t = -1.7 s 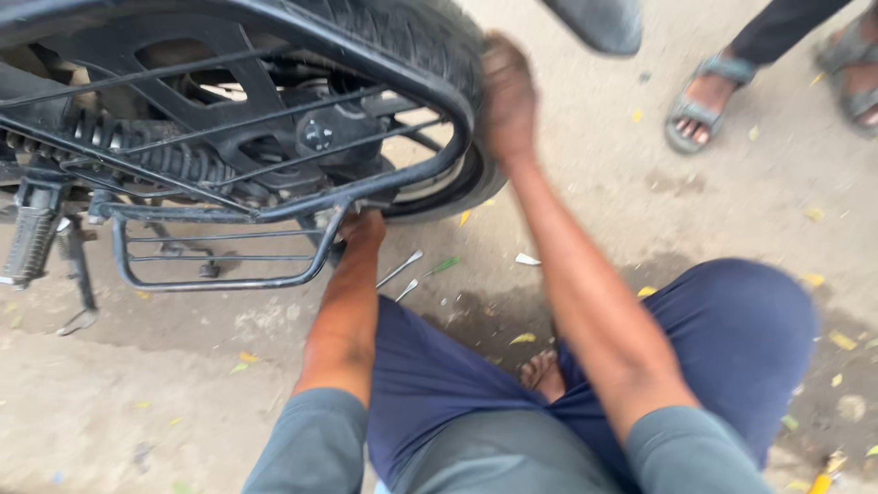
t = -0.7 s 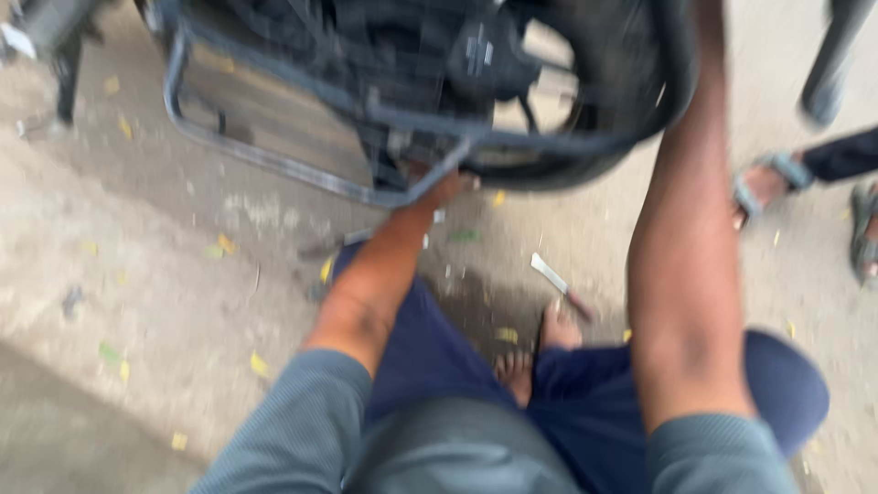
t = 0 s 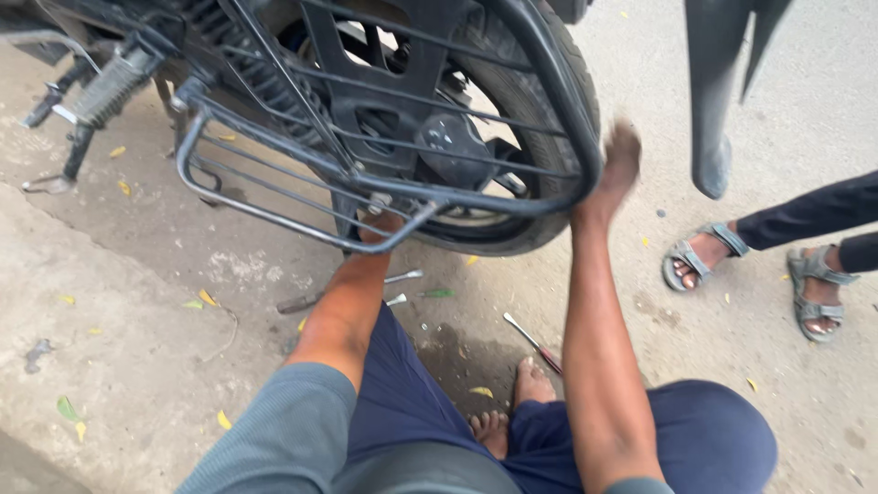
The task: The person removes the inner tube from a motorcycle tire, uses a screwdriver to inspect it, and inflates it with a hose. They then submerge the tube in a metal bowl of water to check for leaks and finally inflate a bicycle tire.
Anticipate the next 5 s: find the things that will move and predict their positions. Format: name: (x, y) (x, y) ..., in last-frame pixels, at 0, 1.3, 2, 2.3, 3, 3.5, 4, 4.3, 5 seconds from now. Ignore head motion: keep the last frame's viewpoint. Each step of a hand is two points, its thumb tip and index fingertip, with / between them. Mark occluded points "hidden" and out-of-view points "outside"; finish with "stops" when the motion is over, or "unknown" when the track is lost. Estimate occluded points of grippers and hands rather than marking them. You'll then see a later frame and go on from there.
black rubber inner tube: (351, 222) (399, 254) stops
left hand: (409, 201)/(402, 182) (513, 188)/(515, 191) (512, 194)/(504, 194) (512, 189)/(509, 182) (513, 189)/(511, 180) (515, 192)/(512, 181) (512, 190)/(510, 186) (513, 188)/(511, 186) (513, 186)/(502, 178)
right hand: (623, 135)/(604, 127) (534, 192)/(597, 129) (531, 191)/(593, 127) (530, 192)/(603, 131) (528, 193)/(588, 130) (529, 192)/(600, 132) (532, 194)/(586, 132) (532, 195)/(562, 143) (528, 193)/(592, 135)

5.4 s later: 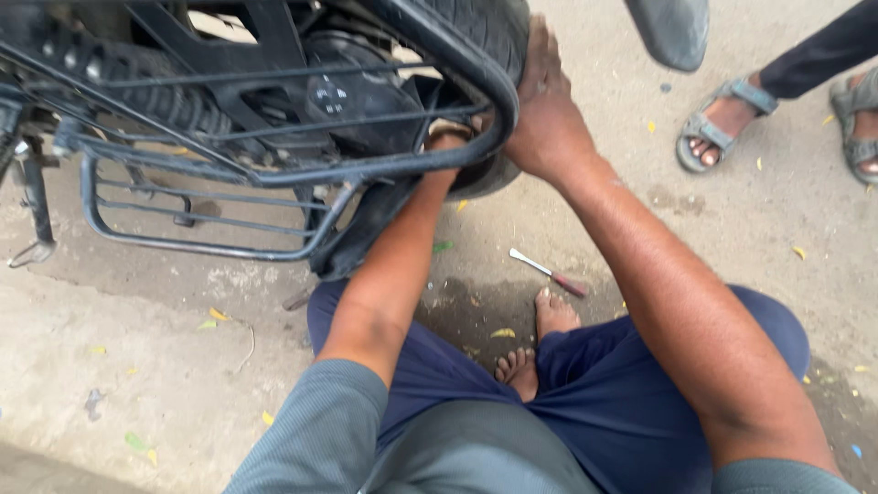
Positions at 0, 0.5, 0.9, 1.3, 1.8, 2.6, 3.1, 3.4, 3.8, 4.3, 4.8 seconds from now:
left hand: (484, 111)/(474, 111) (476, 122)/(471, 122) (470, 129)/(468, 127) (471, 123)/(467, 122) (462, 124)/(470, 117) (436, 137)/(449, 135) (432, 144)/(447, 140) (434, 142)/(447, 136) (435, 148)/(443, 144) (442, 148)/(446, 138) (463, 124)/(469, 122)
right hand: (476, 120)/(548, 19) (477, 120)/(545, 24) (475, 119)/(549, 21) (476, 119)/(545, 25) (479, 120)/(546, 24) (482, 115)/(545, 12) (484, 122)/(531, 36) (485, 124)/(542, 28) (485, 125)/(543, 36) (485, 125)/(532, 38) (486, 124)/(547, 26)

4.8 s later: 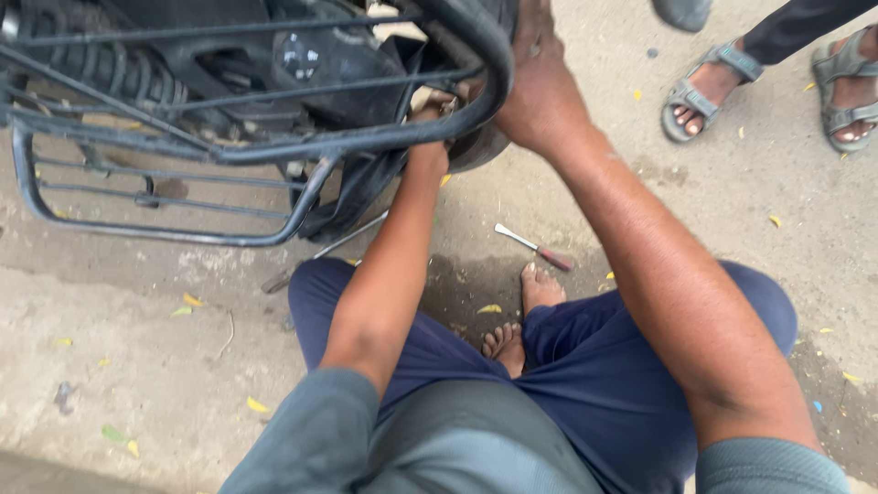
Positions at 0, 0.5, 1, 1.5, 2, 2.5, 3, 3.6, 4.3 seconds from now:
black rubber inner tube: (357, 195) (357, 195) (357, 195) (357, 195) (357, 195) (357, 195) (357, 195) (367, 154) (396, 150)
motorcycle rear wheel with black tire: (368, 52) (368, 52) (368, 52) (368, 52) (368, 52) (368, 52) (395, 60) (392, 47) (355, 54)
left hand: (443, 92)/(449, 89) (444, 95)/(449, 89) (446, 89)/(449, 93) (449, 72)/(458, 66) (460, 87)/(463, 95) (430, 88)/(439, 91) (447, 158)/(459, 177) (419, 129)/(415, 131) (433, 137)/(442, 125)
right hand: (468, 90)/outside (466, 90)/outside (467, 90)/outside (469, 81)/outside (470, 85)/outside (479, 77)/(489, 48) (500, 41)/(511, 19) (562, 34)/(547, 17) outside

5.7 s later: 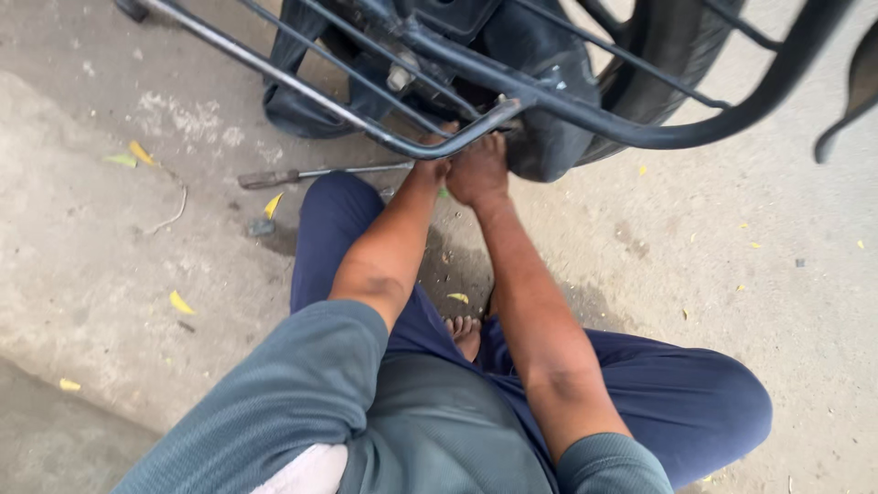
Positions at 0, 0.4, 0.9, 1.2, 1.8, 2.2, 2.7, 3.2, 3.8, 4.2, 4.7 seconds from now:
black rubber inner tube: (412, 121) (403, 115) (407, 121) (397, 118) (356, 95) (368, 148) (405, 180) (363, 257) (329, 241) (491, 203) (582, 294)
left hand: (455, 104)/(471, 101) (465, 95)/(484, 102) (483, 113)/(491, 110) (477, 101)/(494, 103) (406, 61)/(404, 67) (421, 151)/(421, 140) (440, 212)/(442, 209) (377, 311)/(383, 292) (174, 222)/(207, 224) (356, 174)/(353, 178) (544, 329)/(546, 254)
right hand: (442, 157)/(457, 133) (452, 141)/(465, 123) (465, 149)/(473, 132) (470, 123)/(478, 119) (472, 117)/(479, 124) (454, 128)/(465, 114) (453, 189)/(444, 175) (397, 301)/(386, 265) (444, 200)/(446, 196) (617, 215)/(600, 210) (641, 251)/(645, 252)

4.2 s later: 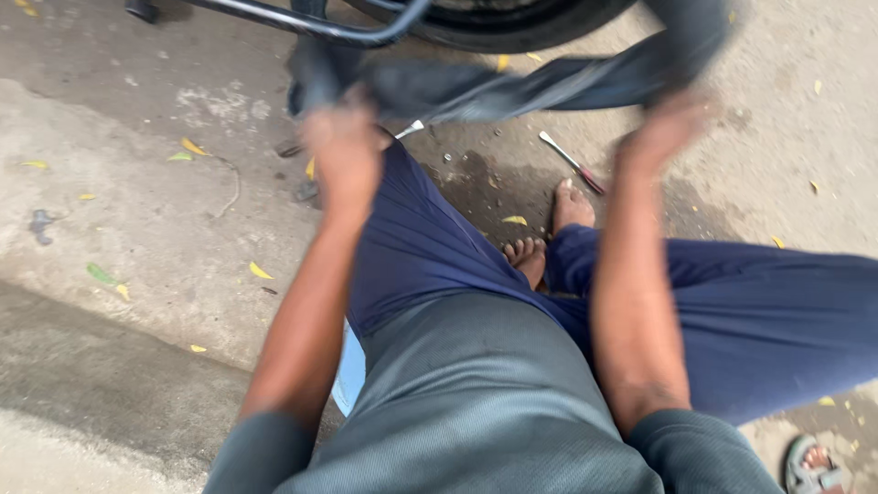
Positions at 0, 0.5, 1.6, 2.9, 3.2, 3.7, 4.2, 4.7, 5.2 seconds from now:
black rubber inner tube: (508, 91) (605, 169) (468, 144) (553, 123) (527, 115) (554, 120) (560, 121) (512, 117) (519, 121)
green-handled valve screwdriver: (463, 111) (463, 111) hidden (762, 31) (678, 133) (642, 172) (652, 176) (669, 151) (627, 171)
left hand: (369, 106)/(368, 112) (602, 224)/(591, 137) (412, 190)/(403, 187) (549, 130)/(574, 141) (536, 118)/(553, 130) (556, 116)/(573, 144) (557, 120)/(571, 149) (500, 96)/(568, 141) (492, 92)/(579, 157)
right hand: (690, 71)/(669, 73) (702, 87)/(709, 88) (460, 171)/(457, 158) (730, 12)/(727, 8) (638, 118)/(632, 107) (607, 156)/(602, 145) (611, 162)/(604, 151) (656, 168)/(656, 127) (616, 185)/(623, 166)

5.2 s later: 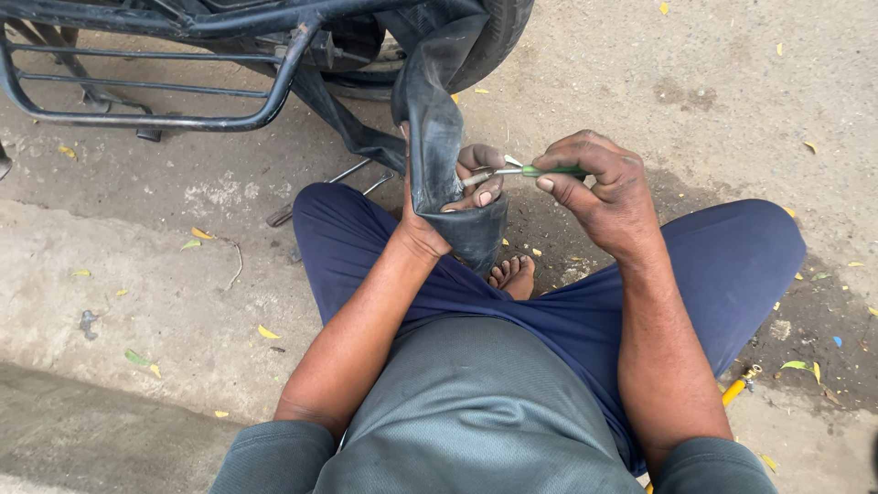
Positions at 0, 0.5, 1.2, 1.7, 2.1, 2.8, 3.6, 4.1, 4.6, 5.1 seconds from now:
black rubber inner tube: (434, 148) (425, 163) (421, 156) (410, 160) (421, 170) (420, 163) (400, 149) (408, 157) (402, 151) (378, 164)
green-handled valve screwdriver: (542, 170) (522, 189) (474, 206) (490, 162) (457, 165) (474, 154) (520, 177) (516, 179) (512, 166) (488, 175)
left hand: (404, 129)/(496, 168) (445, 157)/(525, 157) (485, 228)/(428, 156) (394, 203)/(454, 195) (412, 206)/(457, 202) (414, 199)/(454, 201) (404, 204)/(450, 175) (415, 211)/(457, 186) (400, 201)/(450, 177) (364, 202)/(414, 186)
right hand: (537, 185)/(539, 166) (499, 206)/(501, 185) (477, 196)/(477, 183) (459, 179)/(456, 176) (429, 178)/(450, 183) (447, 176)/(462, 185) (510, 192)/(514, 172) (510, 189)/(510, 168) (529, 169)/(524, 158) (522, 167)/(514, 152)

